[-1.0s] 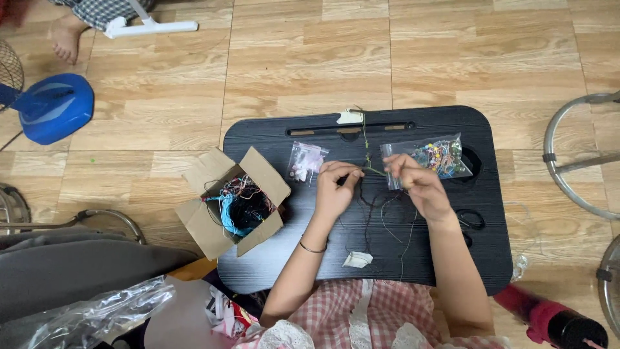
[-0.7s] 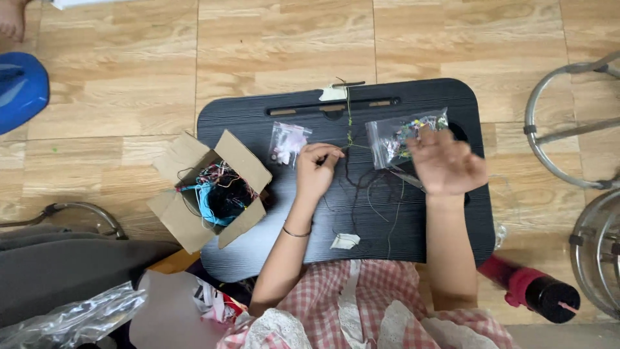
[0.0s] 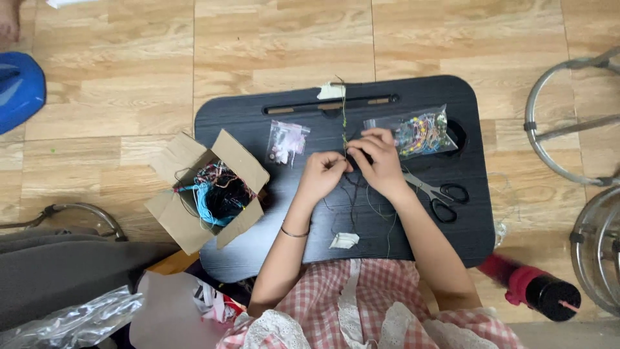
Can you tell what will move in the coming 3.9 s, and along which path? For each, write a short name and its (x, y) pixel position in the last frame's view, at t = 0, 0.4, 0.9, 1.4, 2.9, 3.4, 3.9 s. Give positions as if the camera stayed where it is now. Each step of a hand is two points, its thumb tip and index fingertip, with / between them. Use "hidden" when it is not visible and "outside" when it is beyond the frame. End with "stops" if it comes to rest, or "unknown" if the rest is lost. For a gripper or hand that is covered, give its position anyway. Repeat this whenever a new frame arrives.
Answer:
green and brown braided cord bracelet: (346, 153) (346, 144) (345, 142) (345, 147) (346, 142) (347, 144) (340, 134)
left hand: (343, 165)/(351, 169) (347, 151)/(349, 149) (344, 151)/(348, 149) (342, 151)/(348, 148) (347, 147)/(351, 140) (348, 148)/(352, 148) (340, 137)/(343, 136)
right hand: (352, 148)/(349, 145) (352, 145)/(349, 142) (353, 145)/(348, 142) (355, 142)/(349, 139) (361, 131)/(357, 128) (361, 132)/(355, 129) (351, 135)/(349, 132)

